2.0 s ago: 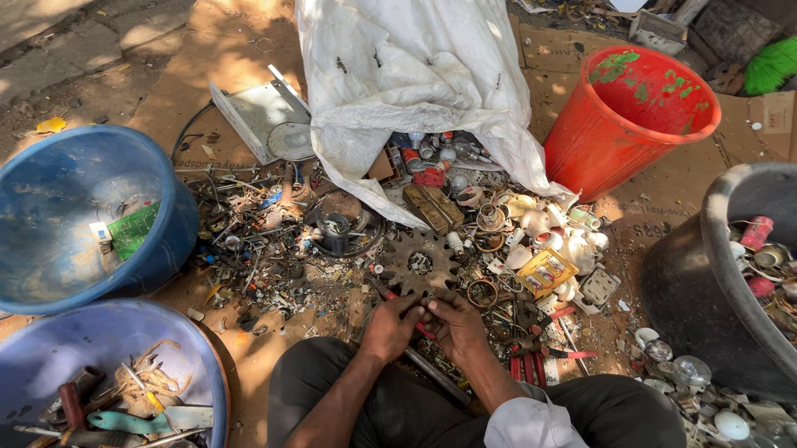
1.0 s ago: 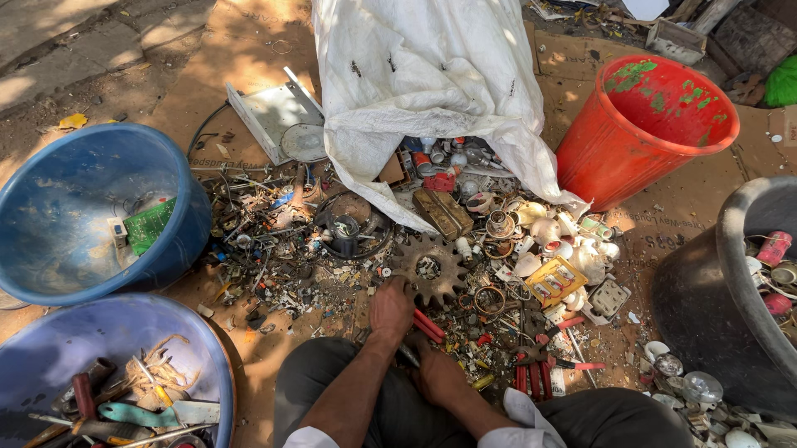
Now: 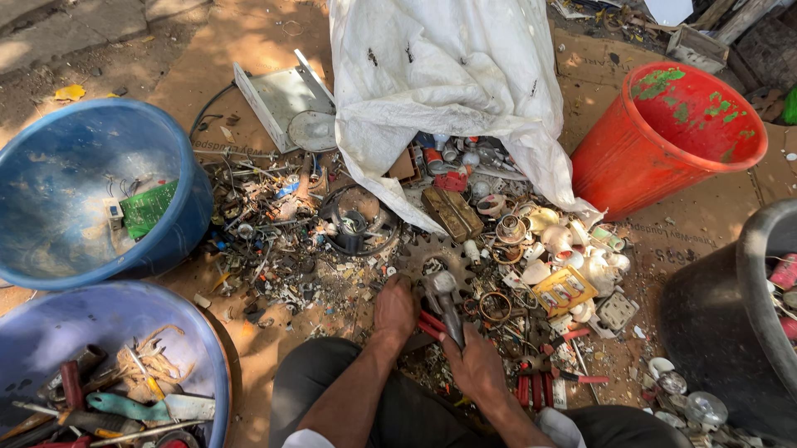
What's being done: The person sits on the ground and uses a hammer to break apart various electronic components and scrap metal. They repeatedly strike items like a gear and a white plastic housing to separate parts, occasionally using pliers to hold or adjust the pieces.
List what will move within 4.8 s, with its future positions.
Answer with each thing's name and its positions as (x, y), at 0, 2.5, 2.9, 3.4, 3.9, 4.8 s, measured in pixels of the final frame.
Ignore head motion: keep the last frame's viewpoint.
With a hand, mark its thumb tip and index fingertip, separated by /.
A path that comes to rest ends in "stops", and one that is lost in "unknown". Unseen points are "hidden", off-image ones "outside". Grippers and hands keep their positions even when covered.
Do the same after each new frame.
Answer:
steel hammer: (450, 311) (458, 329) (458, 329) (458, 329) (458, 320) (640, 344)
left hand: (414, 289)/(412, 291) (408, 273)/(409, 270) (410, 270)/(409, 265) (318, 255)/(297, 242) (416, 269)/(406, 278) (501, 322)/(501, 309)

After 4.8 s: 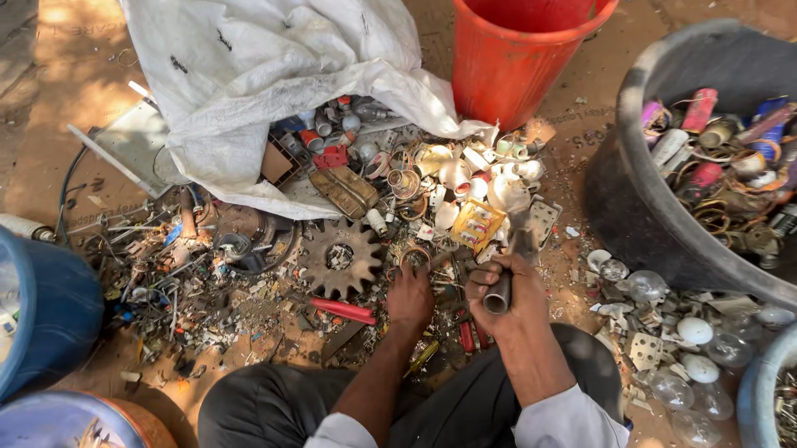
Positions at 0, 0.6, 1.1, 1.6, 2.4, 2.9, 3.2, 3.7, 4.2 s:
steel hammer: (511, 264) (410, 225) (350, 296) (347, 299) (378, 305) (345, 297) (363, 295) (349, 287) (351, 289)
brown ring with brass lining: (415, 260) (316, 289) (316, 292) (315, 294) (311, 292) (316, 289) (315, 291) (310, 286) (309, 288)
left hand: (422, 283)/(420, 269) (306, 292)/(304, 285) (301, 296)/(301, 288) (303, 296)/(303, 288) (298, 290)/(298, 278) (319, 295)/(308, 301) (308, 299)/(303, 295) (302, 293)/(300, 284) (300, 291)/(298, 282)
right hand: (494, 256)/(500, 263) (405, 289)/(408, 268) (360, 313)/(373, 326) (357, 307)/(368, 323) (357, 314)/(365, 327) (358, 302)/(362, 325) (364, 325)/(359, 335) (364, 305)/(365, 321) (368, 304)/(370, 330)

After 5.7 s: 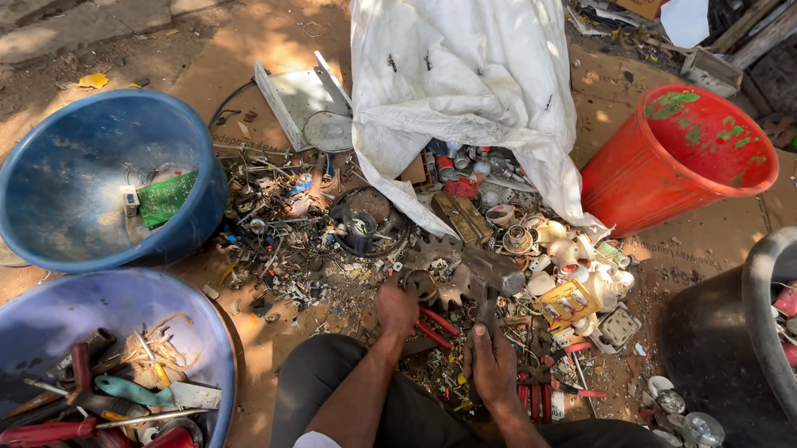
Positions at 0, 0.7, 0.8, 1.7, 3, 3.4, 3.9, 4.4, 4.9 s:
steel hammer: (487, 311) (478, 304) (517, 310) (446, 308) (461, 333) (461, 333) (461, 333) (462, 328) (539, 318)
left hand: (409, 289)/(402, 274) (415, 282)/(402, 283) (418, 291)/(409, 293) (407, 291)/(401, 295) (432, 289)/(428, 278) (433, 283)/(425, 284) (459, 300)/(459, 296) (406, 282)/(403, 279) (410, 282)/(405, 278)
right hand: (482, 327)/(469, 336) (476, 321)/(465, 326) (491, 329)/(480, 315) (445, 325)/(447, 334) (667, 323)/(659, 316) (536, 303)/(536, 301) (508, 308)/(509, 301) (454, 320)/(460, 321) (508, 329)/(500, 317)

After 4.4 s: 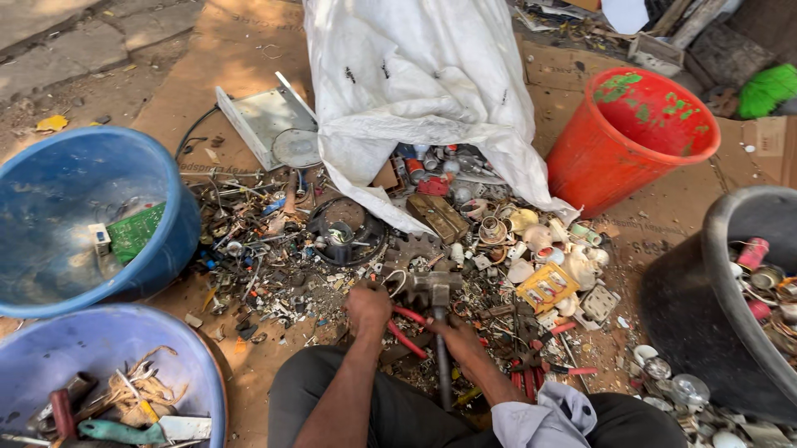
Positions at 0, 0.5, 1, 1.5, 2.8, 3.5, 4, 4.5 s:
steel hammer: (441, 327) (498, 304) (478, 296) (461, 291) (421, 306) (424, 301) (426, 302) (438, 285)
left hand: (381, 290)/(379, 288) (385, 289)/(381, 286) (375, 294)/(374, 280) (392, 299)/(386, 306) (383, 287)/(383, 306) (382, 283)/(374, 286) stops
right hand: (433, 321)/(441, 321) (476, 320)/(469, 310) (466, 319)/(459, 321) (452, 308)/(454, 307) (425, 326)/(439, 328) (430, 313)/(439, 305) (430, 311)/(442, 302) (440, 305)/(439, 308)

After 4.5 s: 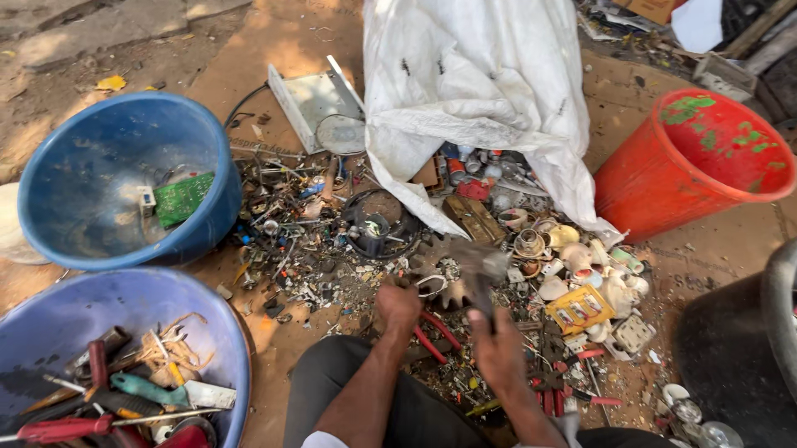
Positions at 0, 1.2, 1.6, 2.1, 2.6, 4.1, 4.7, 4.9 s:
steel hammer: (481, 299) (474, 346) (482, 349) stops
white plastic ring: (430, 286) (424, 272) (469, 310) (468, 315) (469, 331) hidden hidden hidden
small white plastic housing: hidden hidden hidden hidden hidden (556, 283) (527, 297) (489, 320)
left hand: (410, 287)/(404, 288) (410, 286)/(409, 279) (450, 310)/(452, 304) (446, 310)/(449, 301) (453, 316)/(457, 312) (462, 313)/(452, 317) (474, 314)/(474, 308) (483, 323)/(484, 311)
right hand: (477, 319)/(474, 321) (461, 340)/(461, 360) (471, 324)/(468, 325) (481, 329)/(476, 315) (492, 332)/(481, 341) (558, 306)/(556, 299) (537, 303)/(531, 296) (489, 328)/(483, 319)

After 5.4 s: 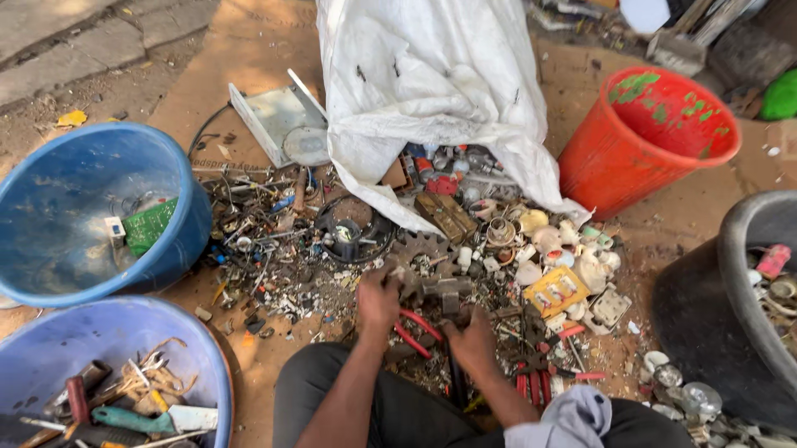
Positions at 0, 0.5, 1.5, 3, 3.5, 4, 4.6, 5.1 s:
steel hammer: (451, 332) (458, 311) (439, 294) (437, 293) (445, 316) (446, 325) stops
small white plastic housing: (396, 275) (403, 272) (402, 278) (404, 275) (406, 269) (432, 286) (437, 284) hidden
left hand: (401, 280)/(396, 266) (405, 283)/(396, 260) (394, 287)/(382, 251) (398, 287)/(389, 254) (406, 265)/(406, 258) (426, 275)/(435, 281) (426, 280)/(424, 271) (401, 264)/(397, 261)
right hand: (445, 323)/(458, 317) (448, 307)/(446, 300) (432, 305)/(439, 290) (433, 304)/(444, 283) (440, 310)/(453, 300) (435, 300)/(436, 283) (441, 294)/(445, 275) (560, 267)/(567, 260)

